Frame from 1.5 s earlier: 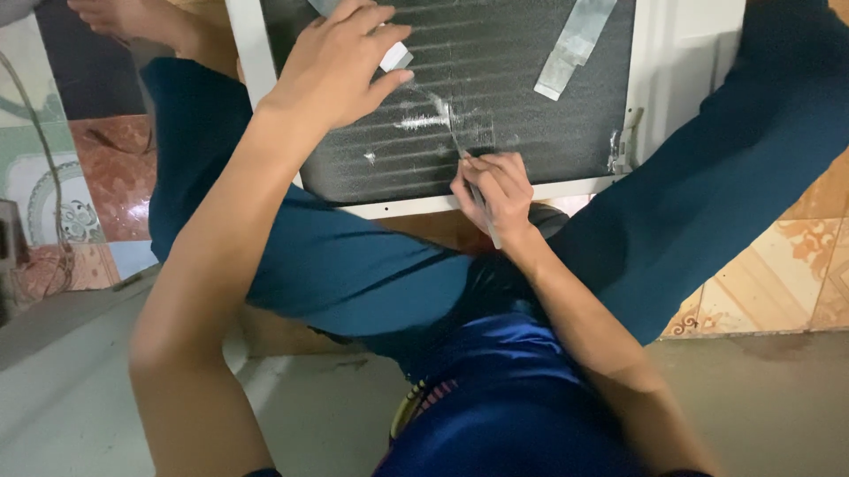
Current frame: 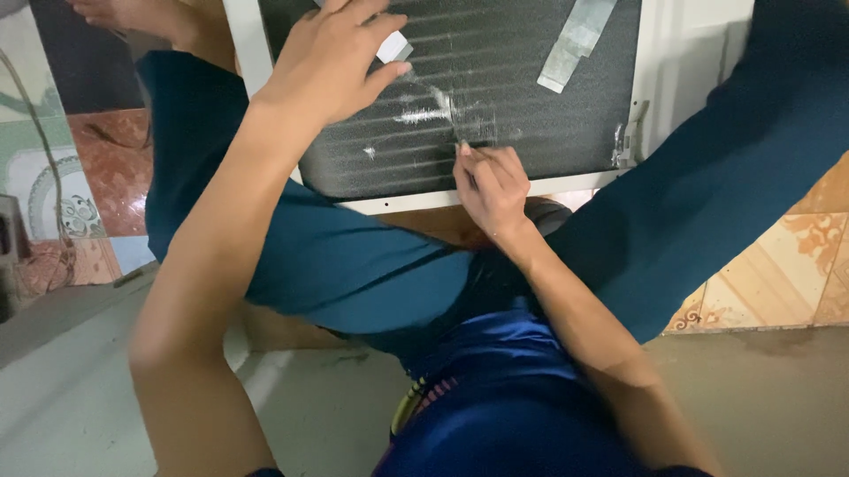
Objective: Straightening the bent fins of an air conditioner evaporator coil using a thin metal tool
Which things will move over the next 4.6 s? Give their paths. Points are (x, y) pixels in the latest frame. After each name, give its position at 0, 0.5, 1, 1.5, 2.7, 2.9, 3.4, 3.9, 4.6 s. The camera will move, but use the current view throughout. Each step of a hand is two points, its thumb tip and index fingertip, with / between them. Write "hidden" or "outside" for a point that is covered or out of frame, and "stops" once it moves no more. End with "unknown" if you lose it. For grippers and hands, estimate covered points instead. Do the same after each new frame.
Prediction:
thin metal tool: (472, 179) (471, 183) (467, 181) (466, 175) (466, 176) (464, 174) (465, 174) (467, 161) (468, 179)
right hand: (462, 148)/(463, 159) (458, 159)/(460, 168) (453, 163)/(454, 165) (456, 148)/(455, 153) (457, 149)/(456, 156) (456, 145)/(455, 156) (457, 150)/(456, 149) (456, 136)/(456, 136) (456, 153)/(457, 156)

